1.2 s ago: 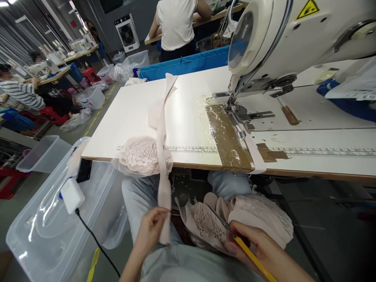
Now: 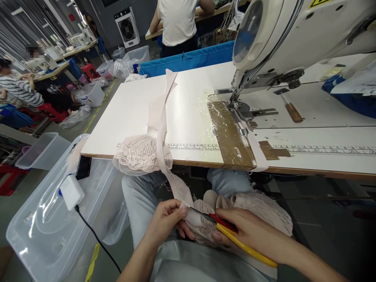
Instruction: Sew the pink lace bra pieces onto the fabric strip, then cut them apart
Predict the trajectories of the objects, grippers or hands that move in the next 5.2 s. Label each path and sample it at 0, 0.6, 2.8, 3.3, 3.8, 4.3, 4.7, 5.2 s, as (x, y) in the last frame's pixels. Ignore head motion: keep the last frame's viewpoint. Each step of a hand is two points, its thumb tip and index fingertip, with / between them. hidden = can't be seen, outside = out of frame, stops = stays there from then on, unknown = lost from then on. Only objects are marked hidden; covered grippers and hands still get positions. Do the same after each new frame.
scissors with yellow and red handles: (219, 224) (214, 222) hidden hidden (214, 229) (208, 226) (203, 224) (235, 245)
pink lace bra piece: (144, 155) (144, 155) (247, 226) (238, 234) (219, 227) (214, 223) (216, 222) (241, 215)
pink lace bra piece: hidden hidden (188, 89) (190, 94) (186, 96) stops
left hand: (189, 206)/(188, 215) (190, 207)/(186, 217) (200, 172)/(192, 174) (191, 216)/(187, 224) (180, 216)/(180, 224) (178, 215)/(179, 223) (179, 216)/(178, 226) (183, 191)/(187, 191)

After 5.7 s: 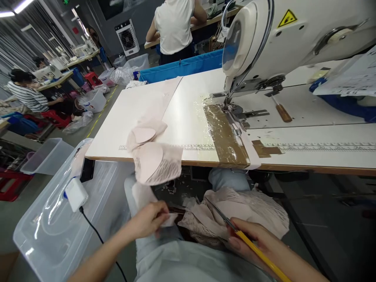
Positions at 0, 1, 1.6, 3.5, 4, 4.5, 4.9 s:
scissors with yellow and red handles: (228, 237) (219, 230) (213, 227) hidden hidden (246, 224) (218, 230)
pink lace bra piece: (153, 154) (146, 143) (145, 143) (262, 220) (249, 222) (234, 213) (230, 211)
pink lace bra piece: hidden hidden hidden (161, 84) (158, 111) (157, 114) (156, 114)
left hand: (172, 214)/(167, 221) (189, 208)/(188, 219) (186, 211)/(184, 222) (176, 203)/(175, 209) (181, 201)/(184, 205) (184, 174)/(184, 177) (176, 211)/(175, 213)

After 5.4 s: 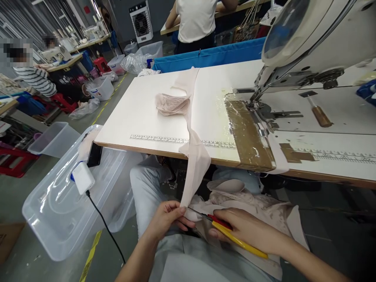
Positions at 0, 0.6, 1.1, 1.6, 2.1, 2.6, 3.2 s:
scissors with yellow and red handles: (215, 222) (213, 222) (218, 221) (246, 229) (242, 225) (235, 221) (230, 223)
pink lace bra piece: (247, 210) (249, 209) (250, 209) (260, 208) stops
pink lace bra piece: (174, 104) (174, 103) (175, 104) (172, 111) (158, 141) stops
left hand: (186, 206)/(186, 213) (186, 205)/(187, 213) (183, 197)/(183, 196) (168, 182)/(168, 185) (208, 213)/(205, 221) (202, 201)/(199, 211) (199, 201)/(200, 211)
right hand: (208, 229)/(226, 230) (208, 225)/(227, 230) (210, 223)/(230, 228) (233, 230)/(251, 239) (227, 228)/(245, 235) (225, 228)/(245, 229) (221, 228)/(247, 230)

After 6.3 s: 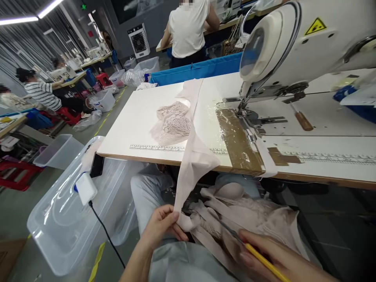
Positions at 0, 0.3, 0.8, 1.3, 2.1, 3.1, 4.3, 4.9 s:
scissors with yellow and red handles: (247, 245) (214, 230) (206, 227) (203, 226) (252, 240) (235, 224) (219, 221) (215, 219)
pink lace bra piece: (241, 219) (232, 210) (232, 206) (237, 205) (250, 198) stops
pink lace bra piece: (175, 123) (173, 124) (173, 124) (173, 123) (156, 138) (143, 151) stops
left hand: (180, 211)/(181, 218) (179, 213)/(180, 221) (178, 213)/(180, 220) (181, 215)/(180, 224) (139, 201)/(138, 202) (195, 213)/(196, 208) (192, 204)/(189, 214) (194, 207)/(189, 216)
right hand: (233, 247)/(241, 258) (208, 237)/(227, 237) (200, 234)/(220, 233) (200, 233)/(216, 231) (237, 237)/(252, 247) (221, 226)/(238, 233) (211, 228)/(233, 226) (206, 226)/(225, 224)

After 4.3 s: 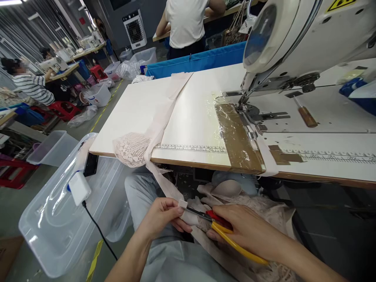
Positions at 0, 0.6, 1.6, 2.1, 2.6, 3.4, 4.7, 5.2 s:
scissors with yellow and red handles: (215, 222) (211, 220) hidden hidden hidden hidden hidden (250, 223)
pink lace bra piece: (134, 150) (134, 149) (195, 193) (248, 231) (233, 222) (225, 222) stops
pink lace bra piece: hidden hidden (171, 96) (153, 109) (151, 108) (149, 110) (144, 129) (145, 134)
left hand: (187, 206)/(184, 215) (189, 209)/(184, 216) (159, 93)/(163, 102) (174, 206)/(171, 209) (176, 212)/(178, 217) (167, 208)/(171, 218) (163, 213)/(166, 211) (203, 205)/(198, 215)
right hand: (207, 229)/(229, 227) (202, 226)/(221, 225) unknown

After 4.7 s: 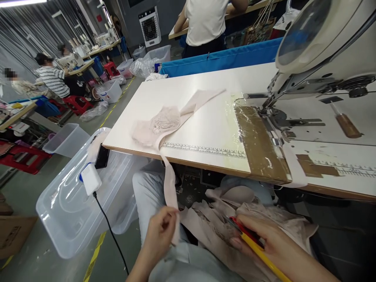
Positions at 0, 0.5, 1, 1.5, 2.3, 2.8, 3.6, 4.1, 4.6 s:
scissors with yellow and red handles: hidden (273, 237) (255, 224) (247, 219) (256, 215) (260, 206) (267, 189) (256, 189) (255, 191)
pink lace bra piece: (159, 127) (163, 132) (164, 130) (162, 130) (163, 131) (167, 132) (176, 134) stops
left hand: (174, 214)/(176, 212) (222, 211)/(215, 220) (222, 195)/(212, 205) (215, 193)/(207, 203) (223, 161)/(221, 164) unknown

